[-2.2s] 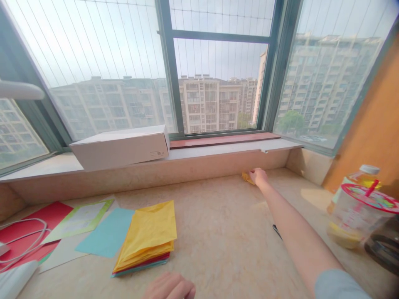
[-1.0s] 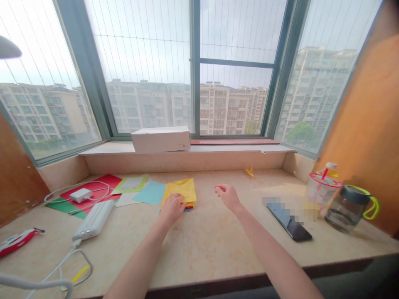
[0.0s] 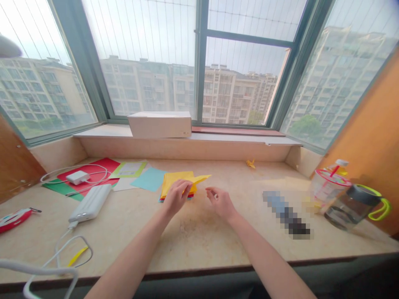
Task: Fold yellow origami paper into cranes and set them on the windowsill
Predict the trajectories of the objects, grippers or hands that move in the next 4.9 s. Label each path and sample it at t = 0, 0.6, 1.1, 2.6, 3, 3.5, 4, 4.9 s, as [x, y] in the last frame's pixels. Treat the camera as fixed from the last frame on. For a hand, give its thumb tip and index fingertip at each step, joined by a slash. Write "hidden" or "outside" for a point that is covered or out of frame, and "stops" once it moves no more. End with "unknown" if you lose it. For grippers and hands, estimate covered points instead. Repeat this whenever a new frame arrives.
yellow origami sheet: [196, 180] [208, 184] [208, 189] [209, 185] [213, 179] [204, 184] [202, 181] [201, 183]
left hand: [191, 186]/[194, 188] [199, 190]/[202, 184] [196, 185]/[198, 187] [203, 189]/[202, 187] [200, 184]/[200, 190] [200, 186]/[205, 184] [203, 191]/[207, 187] [207, 192]/[208, 192]
right hand: [207, 191]/[204, 190] [214, 184]/[209, 182] [213, 188]/[211, 186] [216, 184]/[218, 181] [221, 181]/[222, 180] [208, 197]/[206, 195] [212, 188]/[210, 187] [214, 185]/[217, 179]

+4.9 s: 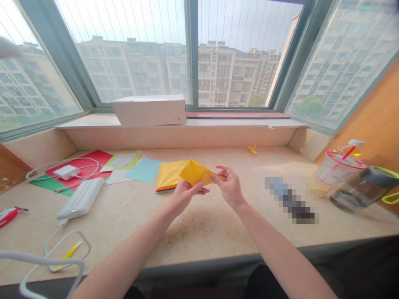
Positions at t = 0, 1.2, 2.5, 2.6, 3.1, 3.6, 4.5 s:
yellow origami sheet: [196, 174] [200, 181] [199, 175] [201, 175] [200, 177] [206, 182] [203, 181]
left hand: [204, 183]/[205, 182] [194, 179]/[199, 176] [195, 175]/[194, 172] [197, 177]/[196, 174] [198, 179]/[193, 175] [203, 183]/[197, 179] [199, 180]/[194, 178]
right hand: [212, 175]/[215, 168] [210, 179]/[208, 178] [264, 185]/[271, 177] [274, 191]/[281, 182] [278, 192]/[285, 183] [276, 191]/[287, 179] [257, 185]/[249, 182]

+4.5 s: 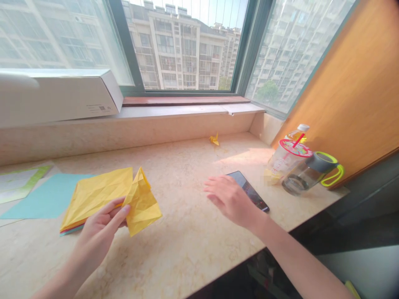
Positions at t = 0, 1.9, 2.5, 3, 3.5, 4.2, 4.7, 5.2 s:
yellow origami sheet: [142, 203] [139, 207] [139, 199] [119, 188] [129, 203] [131, 201] [130, 198] [130, 202]
left hand: [130, 207]/[130, 200] [130, 207]/[126, 203] [127, 208]/[128, 198] [118, 207]/[118, 199] [123, 207]/[127, 207] [136, 215]/[140, 202] [131, 211]/[134, 206] [131, 211]/[140, 208]
right hand: [210, 197]/[202, 193] [270, 179]/[257, 181] [269, 180]/[258, 181] [139, 219]/[113, 218] [140, 225]/[131, 222] [143, 206]/[143, 205] [148, 200]/[151, 200] [144, 203]/[146, 191]

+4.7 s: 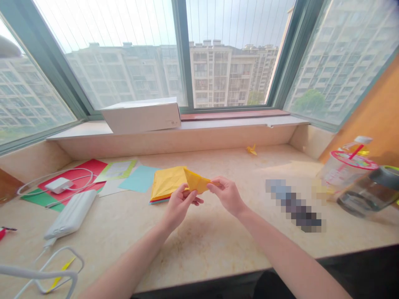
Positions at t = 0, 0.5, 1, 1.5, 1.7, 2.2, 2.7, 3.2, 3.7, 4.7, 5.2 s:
yellow origami sheet: [196, 182] [195, 185] [199, 187] [197, 193] [198, 191] [200, 191] [196, 193] [197, 193] [194, 193] [196, 197] [193, 200]
left hand: [198, 191]/[197, 189] [197, 191]/[200, 191] [196, 189]/[198, 196] [196, 189]/[189, 189] [197, 190]/[193, 192] [199, 193]/[198, 192] [201, 195]/[197, 192] [202, 198]/[201, 190] [197, 199]/[200, 192] [197, 195]/[194, 182] [195, 198]/[194, 185]
right hand: [208, 185]/[208, 187] [206, 186]/[204, 180] [207, 184]/[200, 183] [200, 197]/[195, 189] [198, 196]/[196, 186] [200, 193]/[197, 186] [201, 194]/[198, 187] [201, 194]/[198, 187] [198, 199]/[199, 186] [201, 196]/[200, 194] [201, 201]/[195, 200]

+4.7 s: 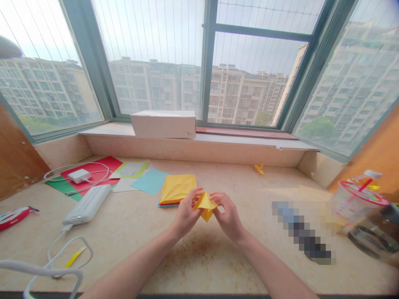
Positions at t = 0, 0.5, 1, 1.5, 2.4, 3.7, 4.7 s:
yellow origami sheet: [206, 205] [202, 208] [212, 208] [208, 206] [200, 194] [212, 197] [212, 199]
left hand: [207, 204]/[204, 190] [204, 206]/[204, 193] [208, 202]/[213, 194] [209, 202]/[208, 204] [200, 195]/[196, 188] [210, 205]/[211, 201] [210, 208]/[212, 208]
right hand: [211, 205]/[210, 202] [211, 209]/[205, 208] [218, 204]/[213, 206] [214, 199]/[212, 193] [210, 203]/[207, 194] [219, 199]/[215, 200] [212, 212]/[209, 209]

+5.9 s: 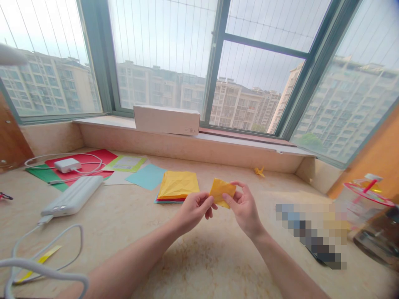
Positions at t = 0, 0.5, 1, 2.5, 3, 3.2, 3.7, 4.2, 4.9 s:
yellow origami sheet: [222, 193] [217, 194] [218, 193] [219, 203] stops
left hand: [218, 198]/[217, 210] [215, 196]/[215, 206] [212, 196]/[211, 205] [215, 198]/[214, 202] [215, 196]/[214, 200] [214, 196]/[214, 198] [212, 195]/[213, 195] [212, 192]/[214, 194] [213, 194]/[211, 188]
right hand: [225, 194]/[231, 185] [224, 199]/[227, 187] [224, 195]/[228, 185] [220, 202]/[222, 185] [221, 201]/[223, 190] [221, 201]/[223, 194] [221, 203]/[215, 198] [222, 200]/[219, 189] [222, 199]/[220, 195]

